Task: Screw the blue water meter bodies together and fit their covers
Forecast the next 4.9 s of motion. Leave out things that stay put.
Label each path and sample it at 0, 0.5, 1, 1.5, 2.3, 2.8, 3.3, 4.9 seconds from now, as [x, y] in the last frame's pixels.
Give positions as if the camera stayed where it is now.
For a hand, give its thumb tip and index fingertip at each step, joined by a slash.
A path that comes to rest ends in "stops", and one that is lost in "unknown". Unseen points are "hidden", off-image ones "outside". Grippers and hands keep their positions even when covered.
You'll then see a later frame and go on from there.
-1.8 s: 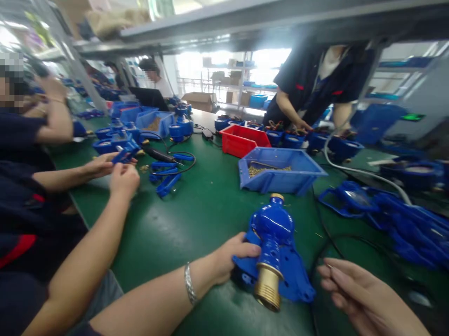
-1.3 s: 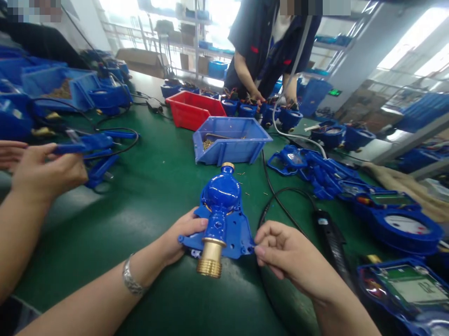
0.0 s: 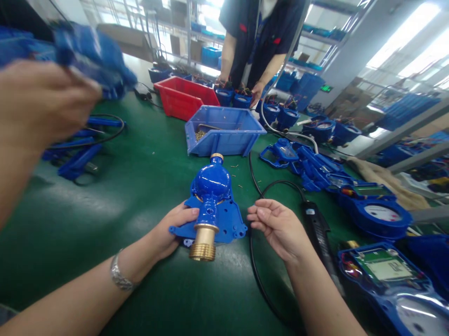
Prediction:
blue water meter with brass fittings: [210, 203] [206, 200] [200, 196] [199, 196] [208, 208] [216, 226] [217, 228] hidden
black electric screwdriver: [320, 241] [320, 241] [320, 241] [320, 241] [316, 232] [313, 226] [403, 215] hidden
left hand: [204, 211]/[210, 206] [200, 206]/[204, 202] [195, 200]/[198, 201] [194, 203]/[196, 201] [201, 210]/[202, 209] [210, 225]/[215, 227] [212, 227]/[217, 228] unknown
right hand: [255, 210]/[257, 205] [259, 218]/[261, 211] [227, 236]/[234, 234] [195, 243]/[205, 236] [309, 228]/[316, 216] [301, 219]/[311, 210] [368, 214]/[435, 198] unknown

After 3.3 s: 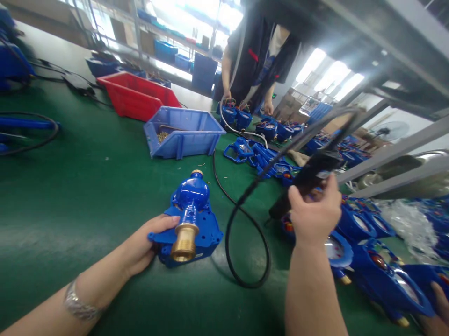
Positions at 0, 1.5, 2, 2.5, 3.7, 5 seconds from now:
blue water meter with brass fittings: [189, 219] hidden hidden hidden [207, 217] [183, 229]
black electric screwdriver: [307, 182] hidden hidden [258, 173] [284, 197] [265, 228]

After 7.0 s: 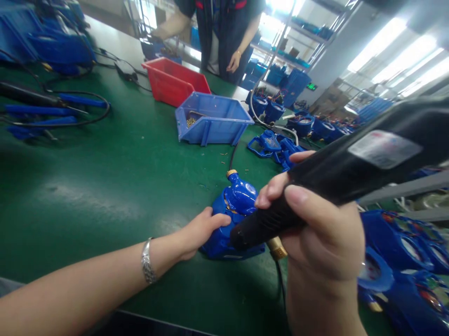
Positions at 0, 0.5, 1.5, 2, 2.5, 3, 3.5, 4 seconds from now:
black electric screwdriver: [337, 177] [323, 202] [327, 203] [325, 200] [328, 208] [352, 192] [327, 151] [311, 166]
left hand: [232, 217]/[227, 213] [233, 218]/[229, 213] [229, 161]/[226, 159] [230, 192]/[228, 195] [235, 210]/[235, 217] [234, 207]/[235, 212] [241, 223]/[229, 205] [238, 227]/[229, 206]
right hand: [289, 189]/[301, 160] [286, 193]/[294, 176] [291, 201]/[301, 179] [292, 204]/[302, 177] [313, 200]/[316, 170] [405, 141]/[405, 143] [287, 150]/[302, 141] [268, 167]/[285, 160]

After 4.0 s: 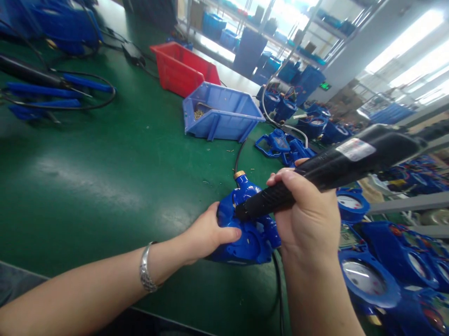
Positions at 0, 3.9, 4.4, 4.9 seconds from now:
blue water meter with brass fittings: [243, 227] [209, 201] stops
black electric screwdriver: [326, 173] [278, 206] [278, 206] hidden
blue water meter with exposed circuit board: [361, 273] [361, 273] [182, 119] hidden

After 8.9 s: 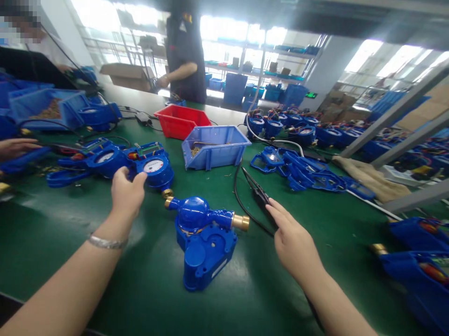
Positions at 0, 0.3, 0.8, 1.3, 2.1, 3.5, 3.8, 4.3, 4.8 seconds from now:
blue water meter with brass fittings: [203, 238] [206, 241] [224, 224] [213, 225] [224, 237] [225, 240] [223, 242] stops
black electric screwdriver: [265, 203] [290, 208] stops
right hand: [283, 229]/[266, 208] [262, 242]/[247, 233] [262, 236]/[247, 221] [235, 234]/[245, 202] [234, 228]/[242, 193] [203, 281]/[229, 242] [203, 283]/[227, 241] [200, 277]/[220, 245] unknown

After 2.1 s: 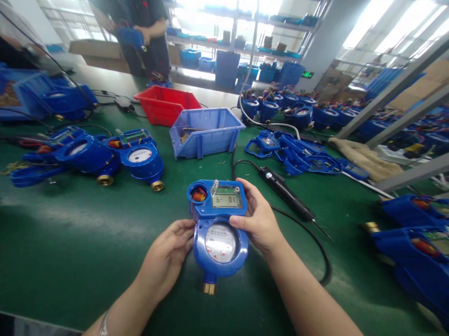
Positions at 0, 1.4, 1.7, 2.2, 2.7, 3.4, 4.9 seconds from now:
blue water meter with brass fittings: [218, 229] [220, 231] [218, 234] [219, 238] [217, 235] [216, 237] [252, 235]
left hand: [191, 233]/[196, 222] [207, 277]/[227, 232] [207, 276]/[225, 232] [220, 275]/[219, 234] [216, 277]/[214, 236] [186, 229]/[194, 220] [235, 259]/[218, 201]
right hand: [228, 219]/[236, 181] [197, 274]/[225, 232] [198, 274]/[223, 231] [196, 268]/[216, 234] unknown

